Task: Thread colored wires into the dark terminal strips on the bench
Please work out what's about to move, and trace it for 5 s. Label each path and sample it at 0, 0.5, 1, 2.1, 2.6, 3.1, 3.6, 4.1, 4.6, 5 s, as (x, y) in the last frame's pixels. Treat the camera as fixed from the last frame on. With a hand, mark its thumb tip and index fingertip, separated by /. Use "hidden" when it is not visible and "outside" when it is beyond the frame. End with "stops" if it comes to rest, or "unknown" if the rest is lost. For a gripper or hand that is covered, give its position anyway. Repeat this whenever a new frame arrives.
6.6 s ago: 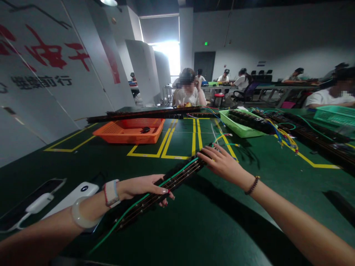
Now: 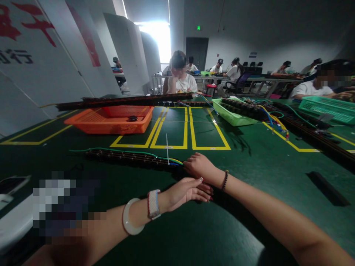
left hand: (205, 179)/(211, 190) (184, 161)/(187, 163) (186, 163)/(191, 169) (188, 162)/(195, 166) (187, 162)/(193, 166) (189, 161)/(195, 164) (190, 164)/(197, 164) (190, 162)/(196, 167) (191, 163)/(198, 166) (190, 163)/(196, 164)
right hand: (186, 169)/(188, 169) (186, 170)/(184, 168) (191, 174)/(192, 172) (200, 156)/(199, 157) (194, 164)/(201, 166) (198, 166)/(199, 167) (199, 166)/(200, 169) (195, 160)/(199, 160) (197, 153)/(201, 154) (198, 173)/(204, 172)

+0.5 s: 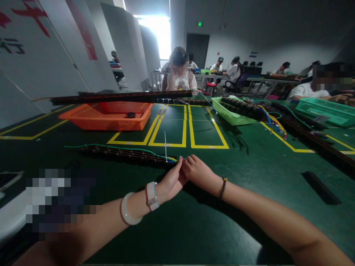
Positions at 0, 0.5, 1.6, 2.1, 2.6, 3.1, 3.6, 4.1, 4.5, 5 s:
dark terminal strip with colored wires: (135, 155) (138, 156) (138, 155) (138, 154) (138, 155) (138, 154) (138, 154) (139, 154) (138, 153) (140, 150)
left hand: (183, 159)/(186, 161) (184, 161)/(189, 166) (186, 160)/(193, 164) (186, 160)/(192, 163) (187, 159)/(194, 162) (189, 161)/(195, 162) (189, 160)/(195, 165) (190, 161)/(196, 164) (189, 161)/(194, 162) (189, 160)/(195, 165)
right hand: (185, 168)/(183, 166) (190, 172)/(191, 170) (199, 154)/(198, 155) (192, 162)/(199, 164) (197, 164)/(198, 165) (197, 164)/(199, 167) (194, 158)/(197, 158) (195, 151)/(199, 152) (196, 171)/(202, 170) (198, 161)/(203, 163)

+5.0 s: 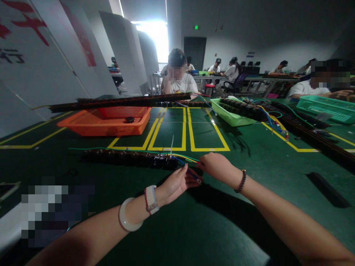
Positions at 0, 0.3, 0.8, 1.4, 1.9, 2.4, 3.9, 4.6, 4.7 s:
left hand: (189, 165)/(195, 170) (187, 164)/(194, 174) (186, 165)/(193, 173) (187, 167)/(191, 170) (188, 165)/(201, 186) (199, 175)/(203, 189) (189, 164)/(198, 168) (183, 161)/(188, 164) (184, 162)/(187, 164)
right hand: (199, 165)/(204, 167) (200, 171)/(203, 174) (202, 161)/(199, 162) (185, 173)/(190, 170) (194, 169)/(193, 171) (191, 171)/(190, 156) (186, 167)/(190, 170) (187, 170)/(188, 170) (187, 171)/(188, 171)

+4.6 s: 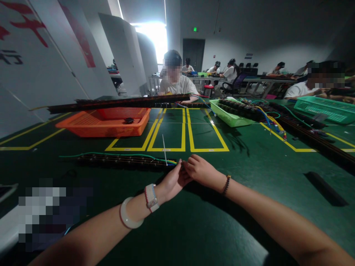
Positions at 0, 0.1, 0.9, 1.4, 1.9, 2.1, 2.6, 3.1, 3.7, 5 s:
left hand: (183, 161)/(188, 165) (183, 162)/(187, 165) (185, 162)/(194, 161) (184, 161)/(193, 163) (185, 163)/(189, 165) (185, 164)/(186, 167) (185, 162)/(187, 167) (185, 162)/(191, 164) stops
right hand: (187, 170)/(187, 170) (187, 171)/(187, 172) (188, 172)/(193, 170) (189, 173)/(188, 175) (191, 171)/(190, 170) (189, 172)/(187, 168) (194, 172)/(191, 172) (190, 163)/(189, 156) (195, 171)/(194, 171) (194, 161)/(197, 163)

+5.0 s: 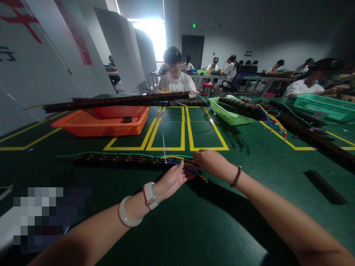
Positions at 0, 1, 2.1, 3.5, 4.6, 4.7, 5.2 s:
left hand: (186, 162)/(190, 163) (186, 166)/(193, 172) (186, 163)/(200, 180) (191, 165)/(202, 195) (184, 161)/(196, 167) (183, 163)/(192, 166) (182, 161)/(186, 161)
right hand: (194, 161)/(197, 162) (196, 168)/(199, 170) (195, 171)/(191, 172) (182, 168)/(184, 166) (183, 162)/(188, 165) (182, 162)/(188, 165) (183, 169)/(181, 165)

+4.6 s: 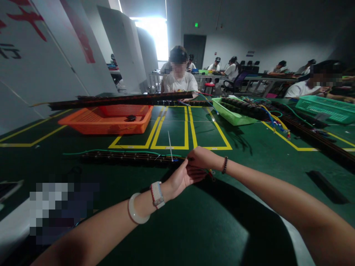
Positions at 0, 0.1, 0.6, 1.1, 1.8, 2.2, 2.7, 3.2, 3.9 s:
left hand: (190, 159)/(201, 166) (188, 161)/(197, 164) (187, 160)/(191, 159) (186, 159)/(193, 162) (187, 157)/(198, 157) (189, 161)/(193, 163) (189, 162)/(190, 166) (189, 159)/(193, 164) (189, 160)/(196, 163)
right hand: (188, 160)/(193, 164) (187, 161)/(192, 164) (188, 167)/(186, 163) (193, 162)/(196, 161) (189, 167)/(190, 175) (195, 168)/(195, 170) (195, 174)/(192, 171) (200, 164)/(199, 164) (199, 157)/(199, 158)

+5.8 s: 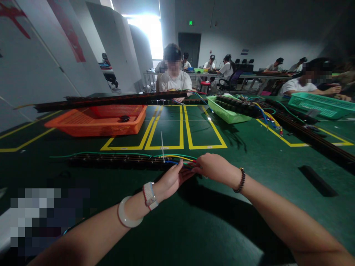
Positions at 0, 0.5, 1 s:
left hand: (185, 161)/(191, 162) (183, 159)/(191, 168) (184, 162)/(192, 170)
right hand: (194, 168)/(200, 169) (197, 160)/(202, 161) (197, 163)/(200, 162)

